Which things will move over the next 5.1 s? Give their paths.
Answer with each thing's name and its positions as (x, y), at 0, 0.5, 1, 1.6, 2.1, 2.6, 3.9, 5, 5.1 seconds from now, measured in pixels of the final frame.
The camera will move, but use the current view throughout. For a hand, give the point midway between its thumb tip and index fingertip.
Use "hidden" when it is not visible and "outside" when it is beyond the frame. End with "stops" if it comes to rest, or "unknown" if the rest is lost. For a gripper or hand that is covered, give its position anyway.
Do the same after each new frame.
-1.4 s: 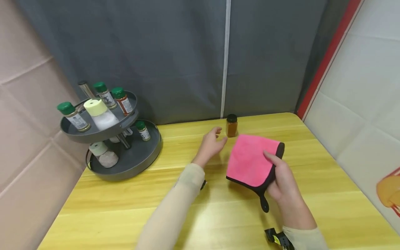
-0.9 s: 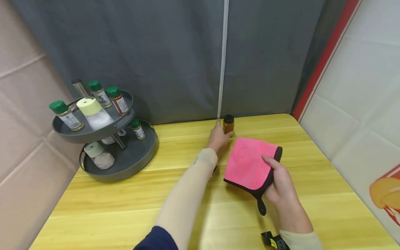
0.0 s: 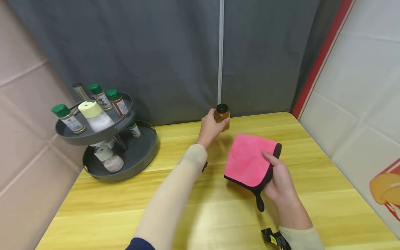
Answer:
pink cloth with black trim: (250, 162) (250, 157) (240, 156) (204, 145) (201, 148) (201, 141) (208, 140) (218, 143) (217, 145)
black-lidded jar of red spice: (222, 115) (212, 123) (202, 161) (198, 170) hidden hidden hidden (200, 152) (199, 151)
left hand: (225, 115) (216, 123) (206, 160) (205, 168) (199, 166) (196, 155) (205, 160) (205, 148) (203, 147)
right hand: (260, 148) (259, 144) (248, 142) (204, 154) (201, 160) (199, 154) (202, 151) (214, 149) (213, 154)

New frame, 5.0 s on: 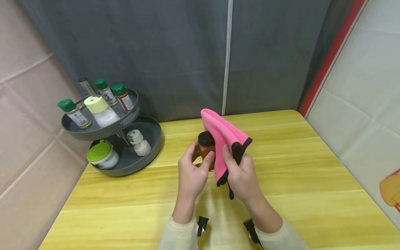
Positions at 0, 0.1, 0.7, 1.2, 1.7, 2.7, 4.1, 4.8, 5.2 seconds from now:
pink cloth with black trim: (225, 140) (224, 142) (228, 148) (229, 142) (222, 166) (224, 168) (229, 144) (232, 145) (225, 163)
right hand: (221, 146) (220, 151) (222, 152) (223, 149) (216, 159) (217, 164) (222, 154) (227, 152) (221, 166)

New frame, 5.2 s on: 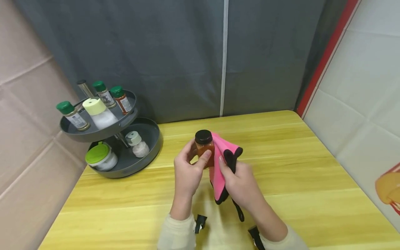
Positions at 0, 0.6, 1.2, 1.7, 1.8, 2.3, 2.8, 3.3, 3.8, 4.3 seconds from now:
pink cloth with black trim: (222, 162) (230, 144) (220, 172) (232, 142) (228, 142) (222, 171) (229, 144) (227, 167) (229, 149) (229, 159)
black-lidded jar of red spice: (204, 148) (212, 151) (201, 149) (215, 151) (212, 151) stops
left hand: (208, 144) (215, 146) (203, 145) (216, 149) (215, 147) (210, 146) stops
right hand: (218, 166) (224, 153) (219, 165) (226, 149) (223, 152) (221, 165) (225, 154) (223, 164) (223, 158) (223, 158)

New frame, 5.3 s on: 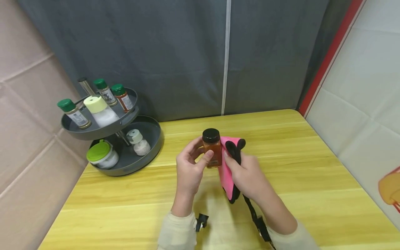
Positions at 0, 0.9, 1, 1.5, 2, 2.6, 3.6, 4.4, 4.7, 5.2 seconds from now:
pink cloth with black trim: (229, 163) (223, 173) (228, 165) (228, 150) (229, 162) (226, 153) (225, 152) (230, 144) (223, 167) (233, 144)
right hand: (223, 161) (222, 167) (224, 162) (222, 163) (225, 159) (222, 160) (221, 160) (225, 153) (221, 167) (229, 150)

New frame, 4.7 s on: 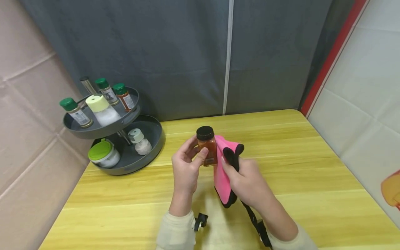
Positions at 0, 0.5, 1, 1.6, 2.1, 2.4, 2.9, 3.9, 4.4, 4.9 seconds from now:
pink cloth with black trim: (225, 167) (235, 144) (225, 167) (232, 149) (226, 157) (227, 168) (229, 146) (231, 141) (223, 171) (230, 140)
black-lidded jar of red spice: (207, 146) (217, 148) (206, 145) (214, 148) (207, 145) (210, 147) (213, 149) stops
left hand: (205, 142) (214, 144) (201, 140) (216, 144) (211, 142) (212, 144) (216, 146) (216, 144) (212, 142) (215, 141)
right hand: (222, 167) (231, 150) (223, 167) (228, 150) (219, 169) (222, 164) (222, 151) (225, 150) (221, 167) (222, 147)

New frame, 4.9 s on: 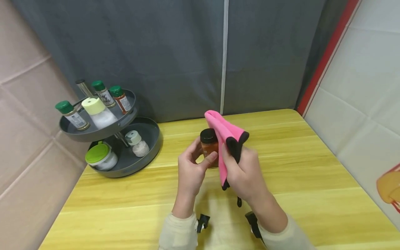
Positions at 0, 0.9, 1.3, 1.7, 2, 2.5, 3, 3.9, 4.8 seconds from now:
pink cloth with black trim: (226, 140) (226, 141) (220, 171) (227, 140) (222, 160) (230, 140) (222, 170) stops
right hand: (218, 147) (219, 153) (217, 171) (218, 153) (216, 168) (221, 150) (219, 170) (218, 167) (217, 166)

